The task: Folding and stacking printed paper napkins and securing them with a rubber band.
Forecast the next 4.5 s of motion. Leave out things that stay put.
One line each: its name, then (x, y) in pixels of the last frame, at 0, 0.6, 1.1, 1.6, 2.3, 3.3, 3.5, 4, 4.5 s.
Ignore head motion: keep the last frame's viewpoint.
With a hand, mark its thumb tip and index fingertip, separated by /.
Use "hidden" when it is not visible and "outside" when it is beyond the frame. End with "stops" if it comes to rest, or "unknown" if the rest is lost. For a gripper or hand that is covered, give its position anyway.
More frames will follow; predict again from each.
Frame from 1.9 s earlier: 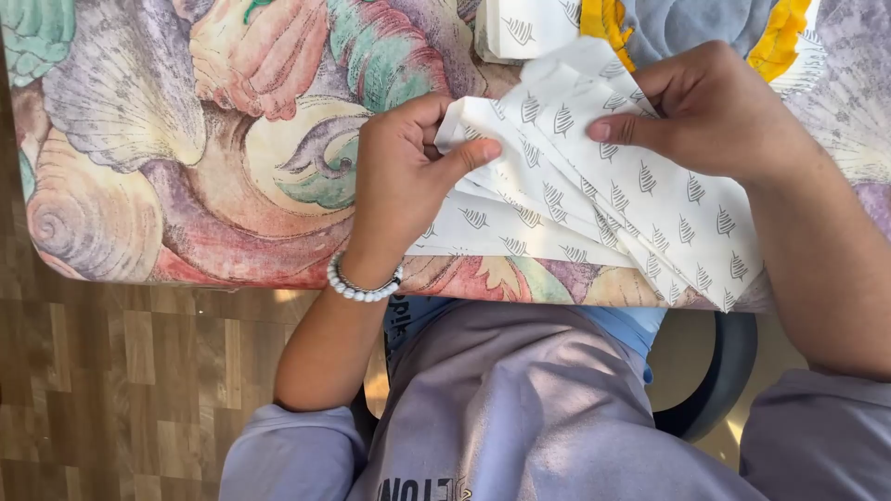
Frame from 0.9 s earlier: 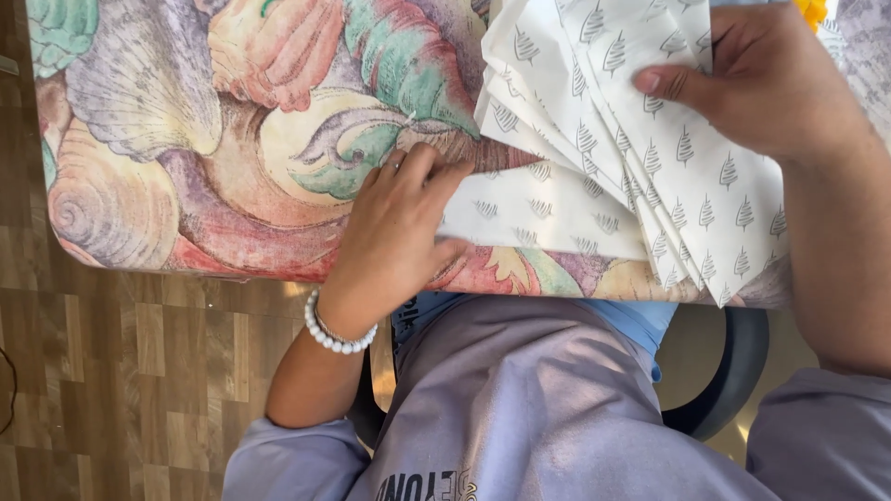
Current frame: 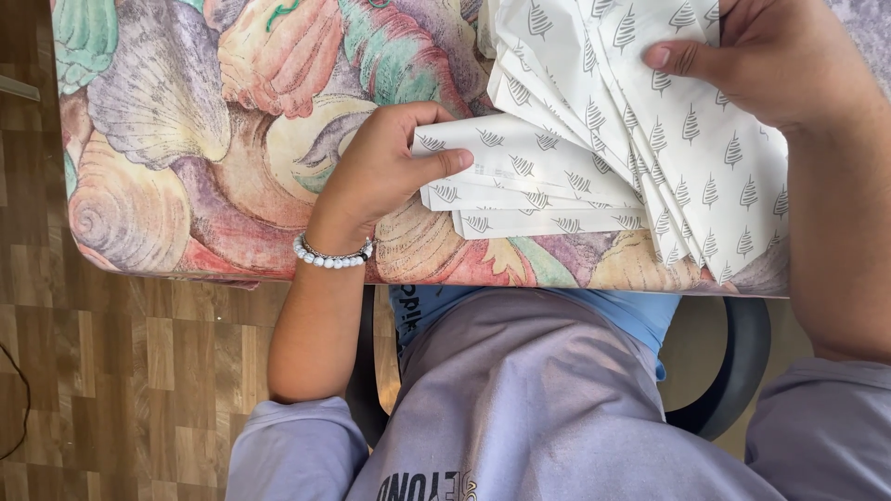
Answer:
stack of folded leaf-print papers: (633, 146) (616, 141) (575, 198) (635, 52) (497, 132) (501, 155) (502, 152) (498, 151) (490, 157)
left hand: (472, 158)/(461, 148) (506, 254)/(439, 100) (507, 224)/(423, 137) (467, 161)/(334, 47) (500, 145)/(513, 124) (484, 148)/(478, 142) (481, 145)/(479, 143) (488, 137)/(481, 129) (473, 159)/(475, 147)
right hand: (650, 58)/(639, 14) (631, 83)/(610, 47) (537, 193)/(537, 116) (622, 63)/(642, 60) (584, 199)/(560, 186) (543, 158)/(548, 128) (566, 124)/(562, 119) (556, 150)/(554, 104) (560, 171)/(552, 128)

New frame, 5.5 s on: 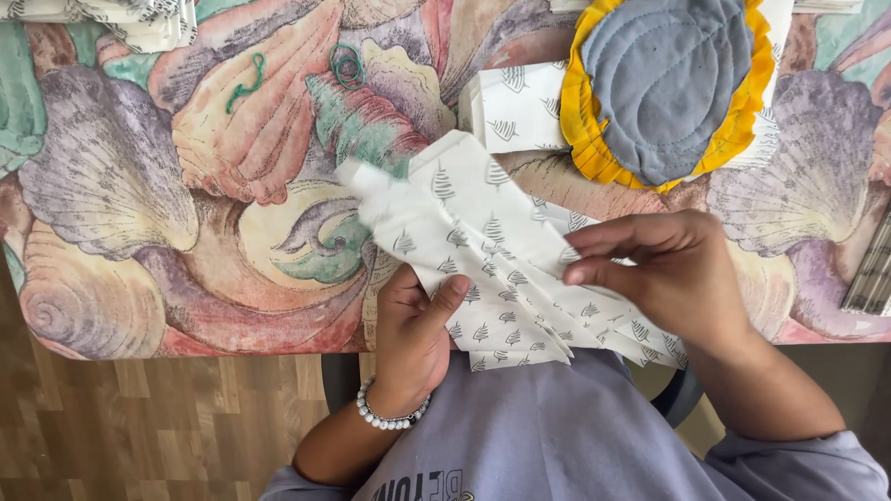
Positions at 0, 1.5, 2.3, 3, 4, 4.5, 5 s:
stack of folded leaf-print papers: (494, 264) (491, 262) (508, 267) (525, 287) (507, 261) (523, 244) (528, 262)
left hand: (464, 281)/(458, 269) (431, 266)/(443, 233) (466, 300)/(323, 286) (449, 369)/(507, 244) (446, 318)/(465, 186) (467, 311)/(509, 194) (460, 310)/(518, 219)
right hand: (564, 275)/(571, 241) (553, 252)/(582, 195) (564, 264)/(560, 197) (691, 348)/(759, 240) (574, 343)/(690, 230) (611, 306)/(726, 226) outside

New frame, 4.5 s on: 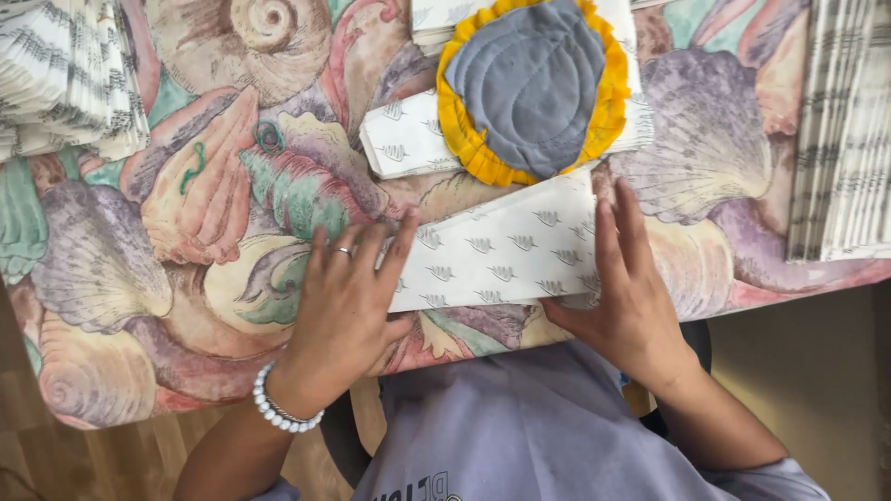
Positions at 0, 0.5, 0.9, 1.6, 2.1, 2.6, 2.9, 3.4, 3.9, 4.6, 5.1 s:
stack of folded leaf-print papers: (466, 257) (475, 287) stops
folded leaf-print paper: hidden outside outside (492, 338) (471, 314) (691, 176) (619, 234) (695, 265) (519, 247) (477, 309) (477, 309)
left hand: (416, 327)/(413, 212) (409, 326)/(434, 234) (449, 361)/(414, 279) (381, 306)/(413, 295) (363, 289)/(355, 283) (354, 290)/(375, 279) (403, 345)/(335, 261) (369, 285)/(384, 279) (401, 367)/(348, 291) (464, 352)/(458, 284) (448, 328)/(443, 254)
right hand: (548, 298)/(603, 202) outside outside (519, 279)/(536, 243) (583, 224)/(607, 169) outside (739, 165)/(776, 152) (800, 189)/(791, 133) (658, 198)/(644, 189) outside outside

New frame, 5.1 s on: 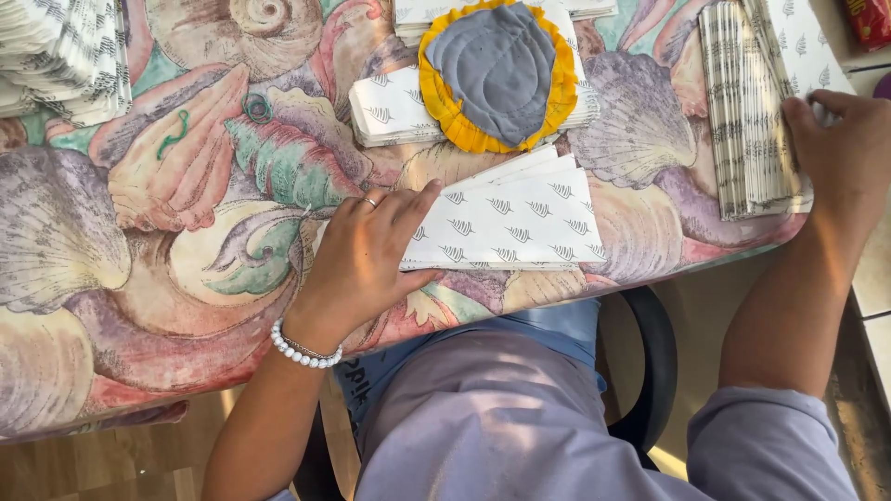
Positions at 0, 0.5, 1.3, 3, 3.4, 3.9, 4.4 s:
folded leaf-print paper: (805, 56) (799, 65) (492, 219) hidden (478, 174) (478, 174) hidden
folded leaf-print paper: hidden hidden hidden hidden (812, 38) (808, 47) (516, 152)
left hand: (438, 274)/(436, 183) (460, 292)/(426, 171) (403, 208)/(396, 198) (413, 260)/(440, 232) (462, 272)/(428, 223) (443, 282)/(421, 220) (456, 178)/(431, 59)
right hand: (793, 101)/(808, 107) (824, 88)/(816, 96) (588, 185)/(644, 54) unknown

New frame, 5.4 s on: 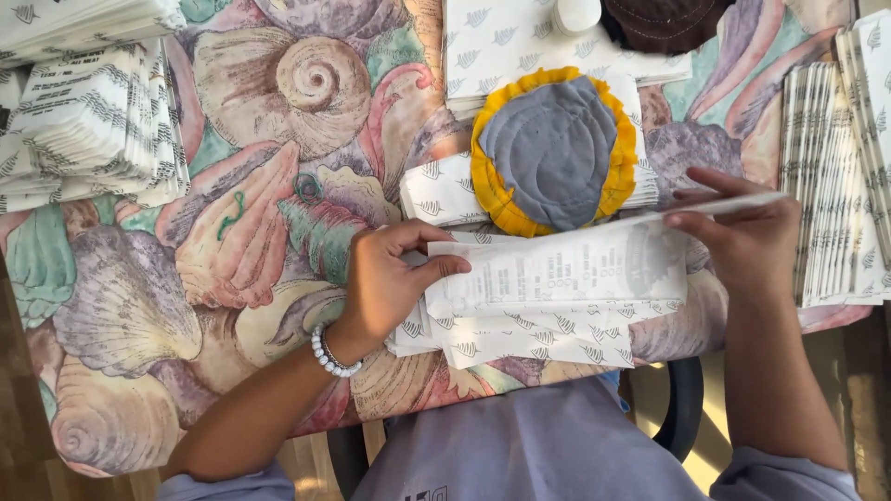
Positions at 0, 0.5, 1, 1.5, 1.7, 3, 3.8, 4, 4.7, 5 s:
folded leaf-print paper: (564, 267) (613, 278) (756, 328) (666, 306) (689, 311) (527, 332) (510, 333) stops
gray cloth pad with yellow ruffle: (553, 153) (553, 153) (553, 153) (553, 153) (553, 153) (553, 153) (555, 174) (558, 187) stops
wide unfolded printed paper sheets: (515, 49) (515, 49) (515, 49) (515, 49) (515, 49) (515, 49) (515, 49) (515, 49) outside (518, 2)
left hand: (468, 264)/(451, 246) (464, 260)/(467, 253) (464, 342)/(476, 285) (483, 328)/(494, 280) (486, 352)/(489, 287) (493, 392)/(523, 294) (450, 239)/(446, 174) (451, 244)/(446, 177) (479, 96)/(472, 44) (466, 87)/(476, 76)
right hand: (662, 220)/(686, 174) (762, 242)/(790, 214) outside (797, 293)/(772, 263) (882, 258)/outside (599, 252)/(623, 167) (518, 243)/(494, 147) (517, 226)/(510, 132) (509, 96)/(493, 79) (500, 98)/(491, 77)

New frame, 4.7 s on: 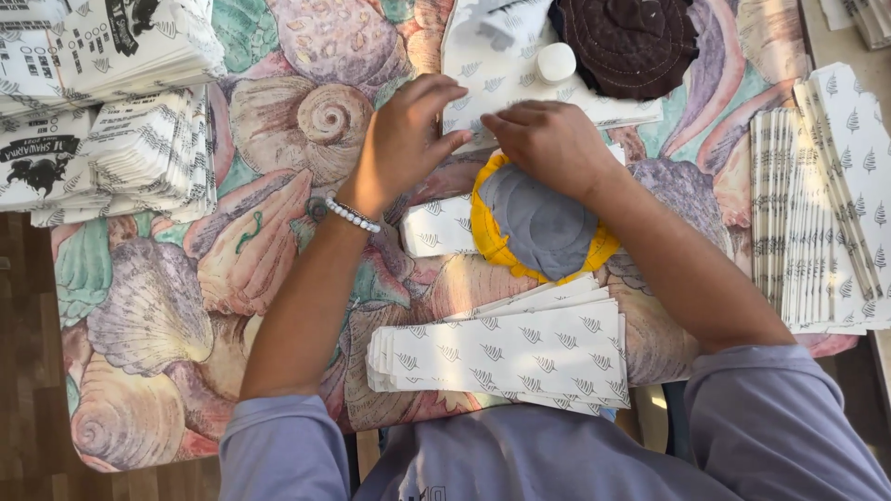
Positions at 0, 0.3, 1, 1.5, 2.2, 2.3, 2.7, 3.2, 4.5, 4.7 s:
wide unfolded printed paper sheets: (508, 56) (505, 58) (503, 67) (496, 73) (500, 71) (497, 73) (504, 83) (471, 93) (551, 237) (543, 243)
left hand: (471, 135)/(465, 92) (462, 128)/(471, 119) (462, 123)/(461, 136) (477, 131)/(454, 101) (460, 126)/(469, 120) (467, 126)/(470, 109) (471, 43)/(446, 85) (404, 67)/(384, 100) (467, 209)/(475, 212) (471, 212)/(483, 205)
right hand: (499, 135)/(485, 121) (491, 137)/(484, 119) (494, 123)/(478, 100) (508, 99)/(503, 74) (502, 125)/(493, 87) (503, 121)/(492, 86) (532, 84)/(526, 53) (527, 82)/(551, 25) (654, 213)/(644, 152) (660, 235)/(685, 135)

